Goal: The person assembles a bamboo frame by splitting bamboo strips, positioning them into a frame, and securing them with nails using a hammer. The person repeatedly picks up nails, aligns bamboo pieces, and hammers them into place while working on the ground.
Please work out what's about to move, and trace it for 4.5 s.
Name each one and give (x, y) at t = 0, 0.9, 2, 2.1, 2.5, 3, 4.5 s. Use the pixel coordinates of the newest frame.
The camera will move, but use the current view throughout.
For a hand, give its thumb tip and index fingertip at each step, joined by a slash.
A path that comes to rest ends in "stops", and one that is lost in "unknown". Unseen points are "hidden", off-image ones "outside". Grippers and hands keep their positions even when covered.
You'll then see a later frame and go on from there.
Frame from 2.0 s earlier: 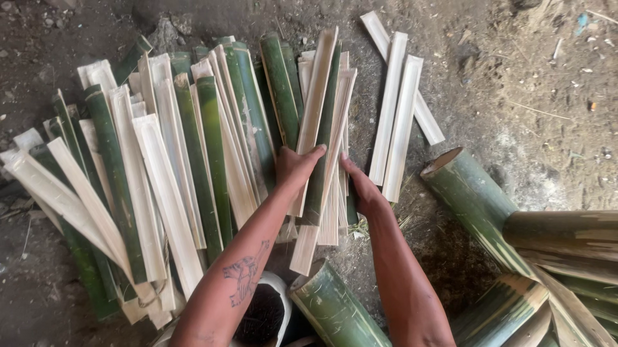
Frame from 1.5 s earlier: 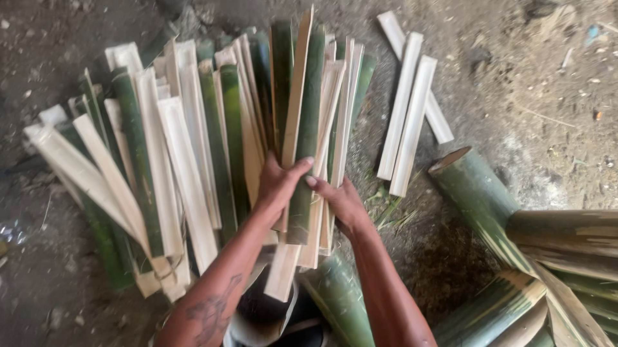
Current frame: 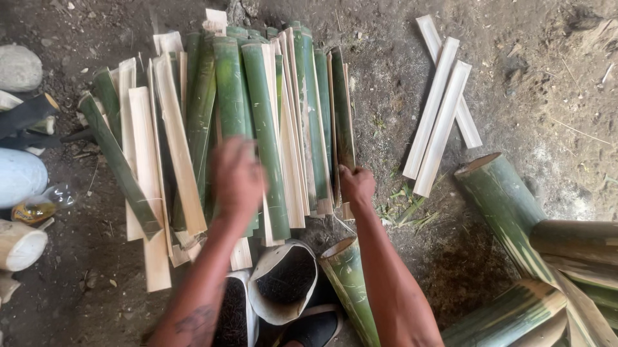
bunch of three pale bamboo strips: (439, 114) (442, 112) (376, 112) (321, 102) (224, 119) (224, 119) hidden
left hand: (250, 164)/(252, 147) (336, 162)/(334, 148) (372, 153)/(344, 135) (341, 152)/(314, 139) (334, 187)/(318, 159) (357, 197)/(342, 170) (445, 318)/(454, 313)
right hand: (340, 165)/(340, 179) (389, 153)/(413, 154) (365, 167)/(369, 170) (316, 190)/(331, 165) (363, 265)/(382, 241) (379, 274)/(389, 259) (449, 339)/(452, 327)

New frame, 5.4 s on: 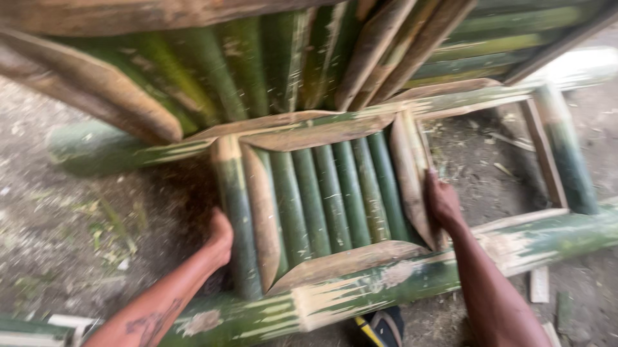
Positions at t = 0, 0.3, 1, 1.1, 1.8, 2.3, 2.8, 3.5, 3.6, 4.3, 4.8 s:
bamboo furniture frame: (377, 164) (374, 157) (318, 129) (310, 133) (307, 138) (297, 154) (300, 137) stops
single split bamboo slat: hidden hidden hidden hidden hidden hidden hidden hidden hidden outside (315, 255)
left hand: (212, 211)/(238, 218) (216, 203)/(227, 213) (129, 141)/(135, 163) (124, 140)/(131, 165) (386, 212)/(356, 218) (347, 243)/(332, 253) (279, 261)/(279, 254) outside outside outside (261, 258)/(263, 246)
right hand: (431, 166)/(428, 194) (440, 166)/(442, 194) (356, 158)/(356, 177) (342, 159)/(348, 175) (382, 209)/(392, 213) (365, 249)/(376, 248) (323, 268)/(318, 249) outside outside outside (396, 282)/(412, 264)

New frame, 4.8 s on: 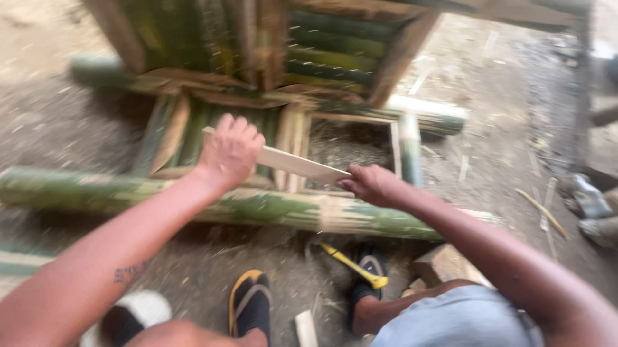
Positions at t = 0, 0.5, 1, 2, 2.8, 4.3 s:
single split bamboo slat: (285, 160) (386, 193) (390, 187) (389, 184) (389, 185) (440, 296)
machete with dark wrapped handle: (490, 301) (490, 301) (490, 301) (490, 301) (490, 301) (478, 287)
left hand: (253, 152)/(254, 146) (392, 168)/(378, 170) (387, 162)/(382, 165) (385, 212)/(400, 201) (390, 215)/(399, 195) (439, 294)/(408, 305)
right hand: (337, 183)/(348, 179) (389, 216)/(400, 204) (398, 234)/(406, 222) (395, 240)/(401, 235) (402, 242)/(405, 234) (433, 317)/(443, 315)

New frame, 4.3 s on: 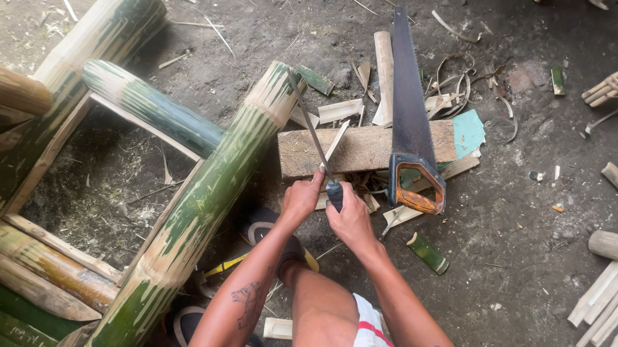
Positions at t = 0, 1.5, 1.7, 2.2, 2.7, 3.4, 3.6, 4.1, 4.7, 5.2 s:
single split bamboo slat: (324, 164) (316, 182) (314, 196) (272, 219) (243, 210) (158, 134) (145, 130) stops
machete with dark wrapped handle: (320, 149) (322, 139) (336, 136) (347, 133) (323, 123) stops
yellow and black claw hammer: (227, 266) (227, 266) (227, 266) (227, 266) (227, 266) (227, 266) (227, 266) (209, 267) outside outside
left hand: (320, 168)/(317, 199) (307, 206)/(305, 210) (305, 215)/(304, 216) (292, 195)/(290, 214) (259, 192)/(269, 204) (181, 139)/(183, 110) (170, 144)/(168, 112) outside outside outside
right hand: (330, 200)/(335, 186) (331, 188)/(339, 174) (335, 198)/(343, 187) (339, 173)/(356, 167) (298, 154)/(293, 151) (226, 164)/(224, 149) (208, 209)/(205, 202) (241, 260)/(233, 248) outside outside

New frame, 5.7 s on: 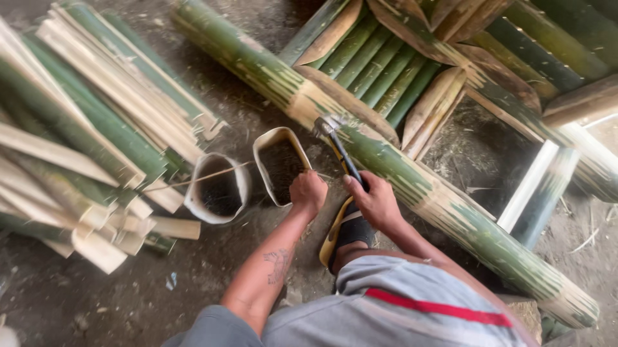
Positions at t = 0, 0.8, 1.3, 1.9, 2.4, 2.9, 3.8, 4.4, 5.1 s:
single split bamboo slat: (528, 186) (528, 186) (528, 186) (493, 203) (498, 203) (505, 203) (513, 199) (520, 198) (525, 194)
yellow and black claw hammer: (343, 157) (372, 168) (561, 200) (571, 188) (569, 179) (577, 187) (570, 174) (563, 171) (496, 159)
left hand: (324, 177)/(321, 185) (316, 158)/(310, 159) (523, 153)/(523, 152) (531, 157)/(529, 156) (534, 157)/(532, 153) (529, 180)/(509, 181) (530, 178)/(507, 179) (530, 177)/(510, 178) (454, 142)/(451, 141)
right hand: (347, 178)/(354, 188) (379, 191)/(385, 207) (544, 226)/(528, 236) (550, 204)/(529, 213) (551, 194)/(535, 205) (556, 204)/(540, 213) (547, 196)/(536, 207) (544, 196)/(536, 207) (487, 188)/(474, 199)

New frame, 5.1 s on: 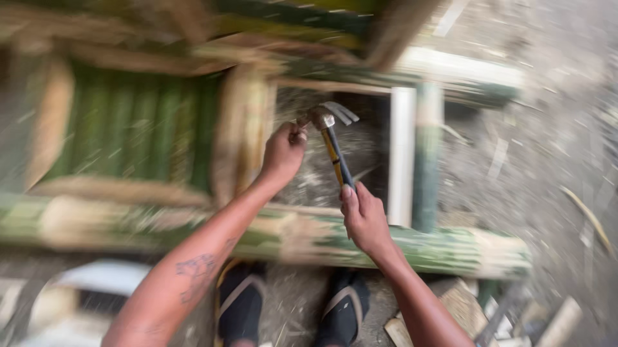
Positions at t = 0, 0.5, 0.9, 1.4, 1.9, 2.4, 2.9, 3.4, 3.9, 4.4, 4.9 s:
single split bamboo slat: (401, 157) (401, 157) (401, 157) (401, 157) (401, 157) (392, 149) (391, 152) (392, 154) (385, 151) (390, 151) (395, 151)
yellow and black claw hammer: (336, 154) (171, 276) (181, 279) (260, 244) (402, 251) (410, 265) (424, 281) (416, 264) (423, 276) (413, 252) (360, 197)
left hand: (300, 138)/(299, 136) (154, 274)/(159, 273) (138, 278)/(143, 275) (184, 236)/(180, 231) (373, 207)/(377, 207) (387, 219)/(386, 222) (383, 217)/(380, 223) (385, 191)/(392, 172) (390, 190)/(372, 190) (391, 190)/(374, 192) (290, 165)/(285, 176)
right hand: (348, 189)/(345, 202) (199, 287)/(220, 284) (202, 296)/(224, 293) (283, 270)/(296, 273) (403, 280)/(405, 285) (410, 298)/(402, 305) (417, 306)/(413, 304) (414, 296)/(408, 300) (420, 291)/(414, 291) (408, 285)/(406, 284) (370, 229)/(369, 227)

